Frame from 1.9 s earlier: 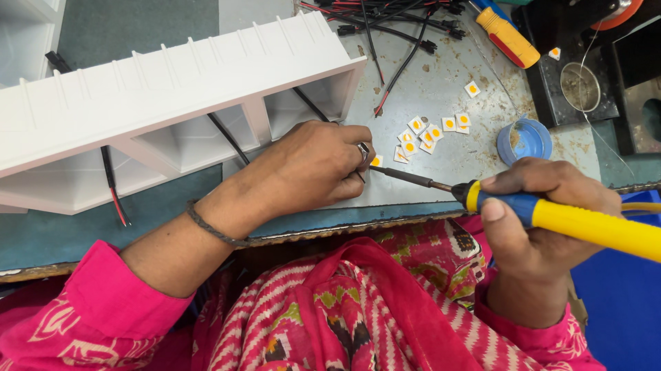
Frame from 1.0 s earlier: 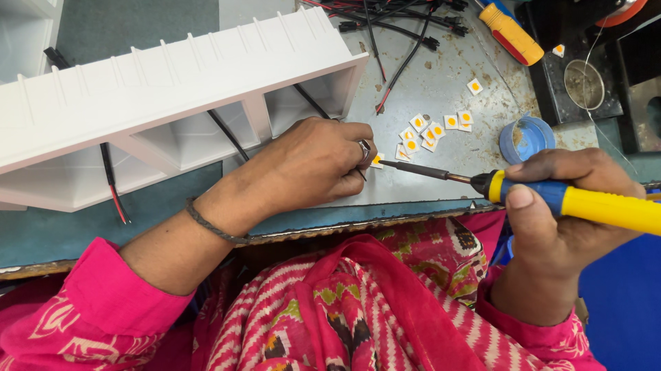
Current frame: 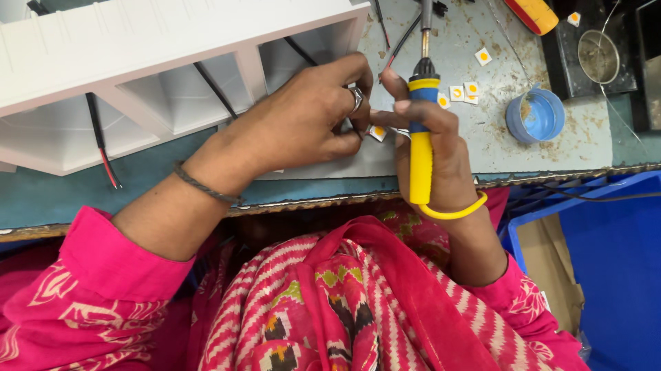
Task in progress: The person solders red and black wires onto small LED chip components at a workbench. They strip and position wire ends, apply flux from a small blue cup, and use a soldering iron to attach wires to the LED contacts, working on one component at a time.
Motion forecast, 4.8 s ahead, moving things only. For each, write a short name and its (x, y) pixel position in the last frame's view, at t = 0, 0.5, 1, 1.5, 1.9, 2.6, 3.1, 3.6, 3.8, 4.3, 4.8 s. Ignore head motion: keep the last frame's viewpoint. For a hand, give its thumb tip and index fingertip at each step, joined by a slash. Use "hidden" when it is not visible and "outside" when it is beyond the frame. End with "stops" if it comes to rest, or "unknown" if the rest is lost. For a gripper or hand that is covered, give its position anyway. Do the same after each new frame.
yellow and blue soldering iron: (423, 103) (437, 95) (432, 94) (426, 98) (505, 130) (539, 193) (519, 174) (519, 172) (545, 177) (638, 172) (622, 170)
small white and yellow LED chip: (378, 132) (373, 133) (371, 130) (367, 125) (371, 119) stops
black cable with red and black leads: (309, 59) (310, 59) (314, 68) (310, 77) (310, 77) (314, 74) (320, 73) (321, 72) (320, 72) (310, 75) (309, 73)
left hand: (356, 139)/(359, 123) (360, 136)/(371, 123) (359, 142)/(357, 129) (345, 150)/(348, 137) (345, 145)/(340, 139) (353, 142)/(344, 137) (355, 144)/(343, 139) (357, 142)/(349, 137) (357, 144)/(346, 139) (349, 144)/(341, 143) (350, 143)/(339, 144)
right hand: (402, 133)/(409, 110) (378, 138)/(420, 98) (377, 137)/(416, 96) (367, 137)/(411, 95) (462, 140)/(502, 115) (543, 198)/(534, 187) (499, 167)/(517, 168) (495, 169)/(514, 167) (544, 179)/(545, 169) (654, 188)/(642, 182) (640, 175)/(626, 176)

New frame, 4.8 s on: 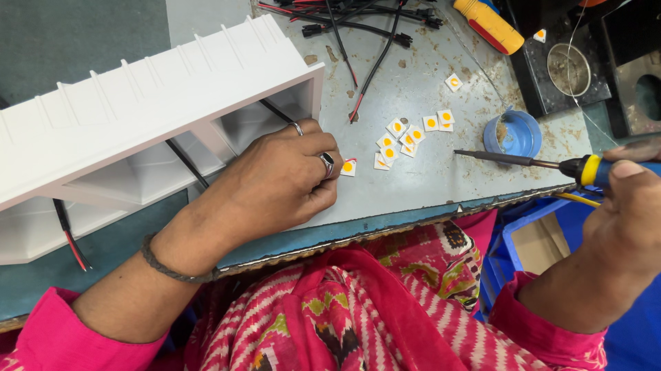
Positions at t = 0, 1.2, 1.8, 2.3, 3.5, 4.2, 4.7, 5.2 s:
yellow and blue soldering iron: (611, 174) (536, 191) (563, 190) (583, 224) (598, 242) (621, 165) (625, 160) (559, 199)
right hand: (630, 178)/(616, 179) (536, 188)/(536, 175) (571, 195)/(567, 185) (569, 222)/(578, 209) (582, 227)/(606, 219) (648, 152)/(618, 162) (649, 145)/(624, 158) (567, 199)/(557, 186)

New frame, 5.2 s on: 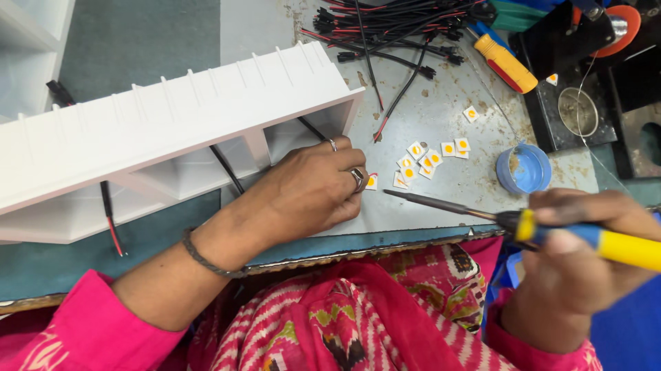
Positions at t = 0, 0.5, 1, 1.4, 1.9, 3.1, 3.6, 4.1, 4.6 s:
yellow and blue soldering iron: (563, 233) (511, 220) (511, 220) (534, 226) (633, 214) (638, 239) (640, 235) (637, 211) (634, 191)
left hand: (356, 196)/(340, 198) (356, 199)/(337, 200) (356, 199)/(342, 197) (355, 200)/(339, 200) (351, 199)/(343, 194) (349, 207)/(334, 204) (350, 206)/(334, 205) (349, 205)/(330, 206) (356, 198)/(335, 202)
right hand: (571, 234)/(561, 221) (502, 216)/(506, 203) (497, 215)/(500, 204) (518, 222)/(519, 211) (636, 236)/(630, 210) (640, 229)/(648, 232) (638, 226)/(644, 227) (653, 208)/(648, 209) (655, 180)/(629, 194)

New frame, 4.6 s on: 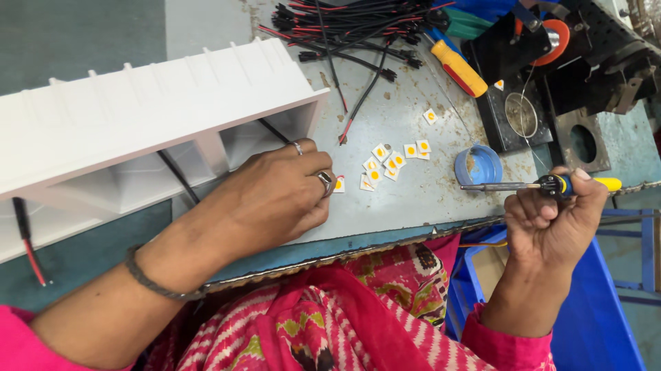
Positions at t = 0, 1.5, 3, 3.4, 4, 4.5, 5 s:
yellow and blue soldering iron: (566, 187) (481, 213) (498, 215) (508, 217) (533, 216) (503, 188) (507, 192)
white plastic three-compartment housing: (134, 142) (134, 142) (134, 142) (134, 142) outside (50, 99) outside
small white and yellow LED chip: (338, 184) (338, 184) (338, 184) (338, 184) (304, 93) (297, 82) (298, 75)
black cable with red and black leads: (281, 136) (282, 134) (280, 135) (279, 136) (276, 93) (273, 41) (273, 41)
black cable with red and black leads: (25, 235) (25, 235) (25, 235) (25, 235) (16, 218) (1, 171) outside
left hand: (322, 201)/(300, 206) (325, 202)/(309, 202) (323, 202)/(308, 202) (325, 199)/(306, 200) (255, 117)/(264, 105) (27, 263)/(41, 240) (25, 246)/(53, 215)
right hand: (582, 176)/(562, 189) (476, 207)/(481, 203) (493, 208)/(501, 202) (509, 210)/(511, 199) (539, 244)/(513, 216) (521, 232)/(493, 210) (530, 233)/(498, 214)

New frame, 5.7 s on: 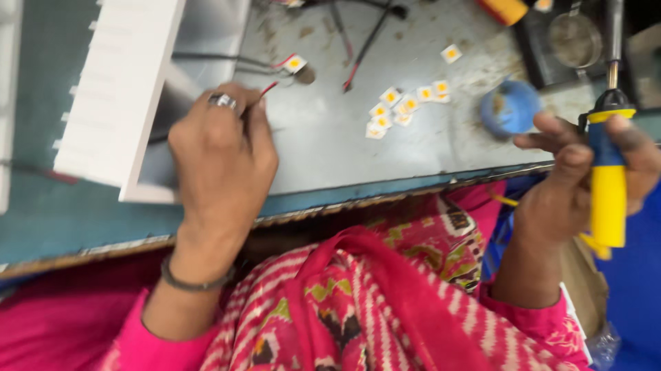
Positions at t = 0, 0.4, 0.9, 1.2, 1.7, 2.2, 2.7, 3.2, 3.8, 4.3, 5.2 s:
yellow and blue soldering iron: (609, 139) (594, 113) (599, 139) (484, 111) (429, 94) (422, 102) (423, 96) (442, 98) (435, 105) (438, 108) (605, 111)
white plastic three-compartment housing: (165, 67) (191, 98) stops
small blue flux cup: (510, 109) (510, 109) (521, 105) (390, 117) (334, 103) (325, 107) (330, 100) (343, 92) (340, 95) (341, 96) (507, 106)
black cable with red and black leads: (248, 106) (271, 115) (287, 134) (294, 135) (301, 130) (303, 128) (301, 128) (306, 125) (306, 129) (306, 128) (298, 126)
left hand: (257, 107)/(254, 105) (273, 115)/(269, 112) (289, 131)/(281, 132) (295, 133)/(288, 132) (305, 123)/(291, 129) (306, 121)/(292, 129) (302, 119)/(292, 126) (303, 123)/(298, 112) (303, 127)/(298, 117) (303, 127)/(298, 117) (296, 123)/(290, 123)
right hand: (580, 153)/(616, 129) (491, 132)/(602, 107) (493, 137)/(593, 108) (387, 152)/(489, 109) (333, 143)/(411, 85) (329, 148)/(402, 95) (332, 142)/(405, 87) (345, 136)/(434, 81) (343, 141)/(422, 98) (342, 141)/(422, 100) (492, 138)/(611, 119)

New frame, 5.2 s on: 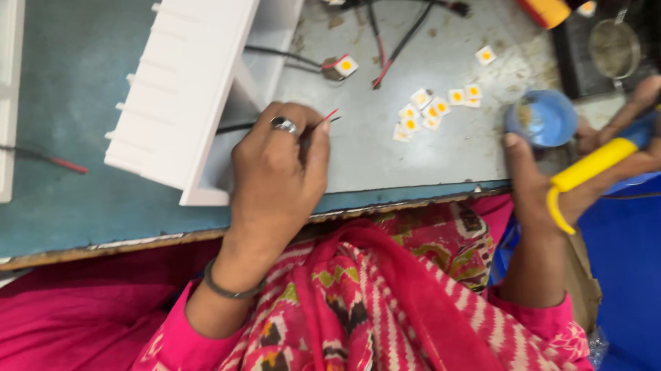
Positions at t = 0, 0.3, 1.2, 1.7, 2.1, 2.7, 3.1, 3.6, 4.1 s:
yellow and blue soldering iron: (640, 132) (651, 188) outside outside outside outside outside outside outside
black cable with red and black leads: (317, 124) (323, 139) (336, 139) stops
left hand: (322, 124)/(315, 125) (328, 140)/(320, 142) (340, 140)/(331, 139) stops
right hand: (514, 148)/(647, 141) (597, 176)/outside outside outside outside outside outside outside (633, 229)/(659, 215)

